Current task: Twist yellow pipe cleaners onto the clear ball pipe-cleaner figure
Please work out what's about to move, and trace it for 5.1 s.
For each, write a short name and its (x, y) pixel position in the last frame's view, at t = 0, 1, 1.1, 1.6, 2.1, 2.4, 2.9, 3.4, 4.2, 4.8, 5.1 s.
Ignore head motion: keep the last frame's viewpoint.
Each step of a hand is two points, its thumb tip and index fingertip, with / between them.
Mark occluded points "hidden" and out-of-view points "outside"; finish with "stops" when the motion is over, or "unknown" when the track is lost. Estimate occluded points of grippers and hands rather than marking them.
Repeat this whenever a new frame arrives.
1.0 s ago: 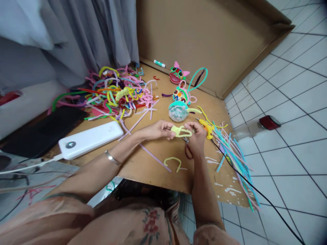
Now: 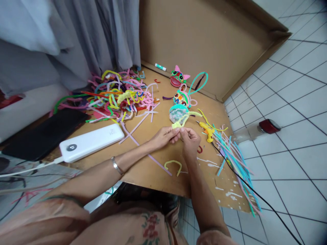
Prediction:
woven yellow pipe-cleaner loop: (179, 123) (179, 123) (179, 123) (178, 126) (175, 128) (172, 129) (169, 131) (174, 128) (178, 134) (179, 134) (176, 124)
left hand: (180, 129)/(177, 140) (181, 129)/(180, 126) (180, 129)/(180, 126) (179, 126)/(176, 132) (178, 122)/(176, 129) (176, 121)/(174, 126) (174, 121)/(171, 125) (176, 120)/(178, 124) (182, 139)/(176, 140) (182, 139)/(176, 140) (178, 128)/(174, 131)
right hand: (181, 129)/(179, 133) (180, 130)/(178, 131) (179, 130)/(178, 132) (179, 131)/(176, 132) (177, 133)/(176, 136) (175, 135)/(173, 138) (171, 137)/(170, 141) (176, 134)/(174, 136) (186, 128)/(184, 133) (187, 128)/(185, 132) (181, 129)/(179, 131)

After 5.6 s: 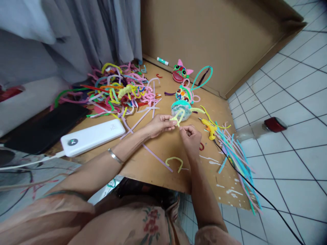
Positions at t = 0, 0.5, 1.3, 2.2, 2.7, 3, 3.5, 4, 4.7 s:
woven yellow pipe-cleaner loop: (177, 118) (177, 118) (174, 133) (180, 123) (181, 123) (182, 123) (180, 123) stops
left hand: (180, 124)/(176, 125) (181, 125)/(176, 126) (170, 135)/(168, 138) (182, 129)/(177, 131) (179, 126)/(179, 129) (178, 125)/(181, 128) (179, 124)/(175, 131) (181, 122)/(178, 128) (183, 124)/(178, 130)

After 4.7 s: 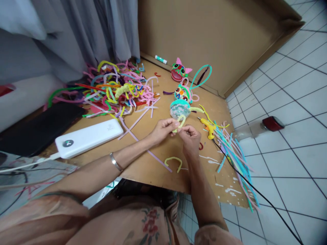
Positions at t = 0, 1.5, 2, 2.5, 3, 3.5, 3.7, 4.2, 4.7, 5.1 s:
woven yellow pipe-cleaner loop: (179, 125) (170, 130) (170, 131) (172, 117) (177, 123) (175, 121) (173, 118) (173, 117) stops
left hand: (182, 124)/(177, 130) (177, 117)/(179, 125) (177, 118)/(178, 123) (174, 117)/(171, 121) (180, 124)/(175, 128) (178, 122)/(175, 126) (176, 119)/(173, 124) (173, 115)/(173, 117) (176, 120)/(174, 120) (175, 119)/(172, 121)
right hand: (178, 129)/(178, 133) (172, 134)/(175, 136) (172, 133)/(175, 136) (171, 122)/(171, 126) (182, 122)/(179, 124) (181, 117)/(178, 121) (179, 115)/(176, 117) (176, 122)/(174, 127) (178, 122)/(176, 128) (178, 122)/(176, 129)

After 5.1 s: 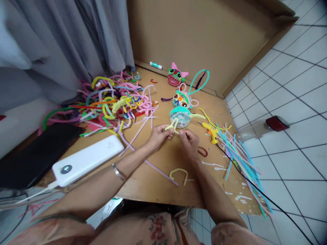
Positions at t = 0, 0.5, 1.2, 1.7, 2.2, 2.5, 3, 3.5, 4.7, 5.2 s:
woven yellow pipe-cleaner loop: (172, 125) (175, 129) (175, 133) (175, 137) (175, 137) (177, 131) (177, 131) (178, 132) (178, 135) (175, 132)
left hand: (177, 130)/(174, 131) (178, 133)/(172, 137) (180, 136)/(173, 140) (180, 141)/(175, 144) (179, 141)/(173, 143) (181, 137)/(174, 139) (181, 137)/(174, 140) (181, 138)/(175, 140) (180, 134)/(176, 135) (176, 127)/(173, 132)
right hand: (180, 132)/(179, 139) (178, 133)/(177, 135) (181, 131)/(180, 130) (179, 133)/(180, 134) (181, 131)/(179, 132) (179, 134)/(179, 125) (178, 135)/(176, 130) (178, 135)/(179, 136) (177, 135)/(179, 138) (177, 134)/(176, 137)

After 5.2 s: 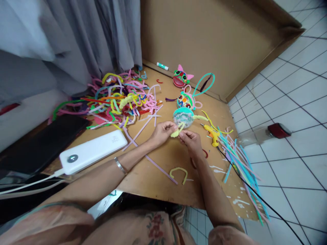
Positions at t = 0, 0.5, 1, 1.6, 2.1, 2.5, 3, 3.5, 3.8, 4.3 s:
woven yellow pipe-cleaner loop: (178, 131) (178, 133) (178, 130) (179, 131) (178, 130) (180, 130) (174, 120) (168, 119) (167, 118) (172, 121)
short curved yellow pipe cleaner: (180, 168) (180, 168) (180, 168) (180, 168) (180, 168) (180, 168) (171, 173) (176, 132) (176, 131) (175, 140)
left hand: (180, 127)/(176, 131) (179, 128)/(175, 135) (179, 129)/(176, 134) (181, 129)/(178, 134) (179, 130)/(175, 135) (181, 131)/(176, 136) (175, 121)/(171, 125) (172, 121)/(168, 121) (170, 122)/(167, 121) (176, 126)/(173, 123)
right hand: (180, 133)/(178, 136) (179, 136)/(180, 139) (177, 135)/(177, 136) (179, 135)/(179, 137) (176, 135)/(177, 137) (178, 134)/(178, 137) (172, 169)/(169, 173) (177, 123)/(178, 125) stops

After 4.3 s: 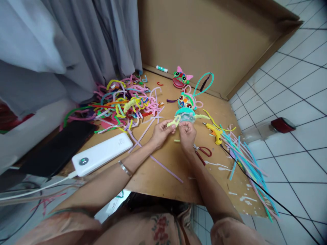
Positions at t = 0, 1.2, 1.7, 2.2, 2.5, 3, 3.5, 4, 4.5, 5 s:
woven yellow pipe-cleaner loop: (174, 122) (174, 122) (173, 123) (174, 123) (173, 123) (168, 120) (171, 126) (176, 136) (176, 130) (177, 132)
short curved yellow pipe cleaner: (178, 140) (177, 141) (175, 142) (176, 142) (176, 141) (174, 132) (171, 134) (175, 121) (172, 122) (178, 133)
left hand: (178, 127)/(175, 124) (178, 126)/(176, 124) (177, 126)/(174, 126) (178, 127)/(176, 126) (178, 127)/(174, 128) (174, 123)/(169, 127) (172, 130)/(171, 131) (177, 138)/(176, 140) (180, 133)/(175, 135) (181, 138)/(177, 139)
right hand: (180, 124)/(181, 127) (179, 125)/(179, 128) (177, 126)/(177, 129) (177, 127)/(178, 129) (176, 127)/(177, 129) (178, 128)/(174, 125) (174, 131)/(171, 132) (176, 129)/(180, 132) (179, 129)/(175, 128) (179, 130)/(174, 131)

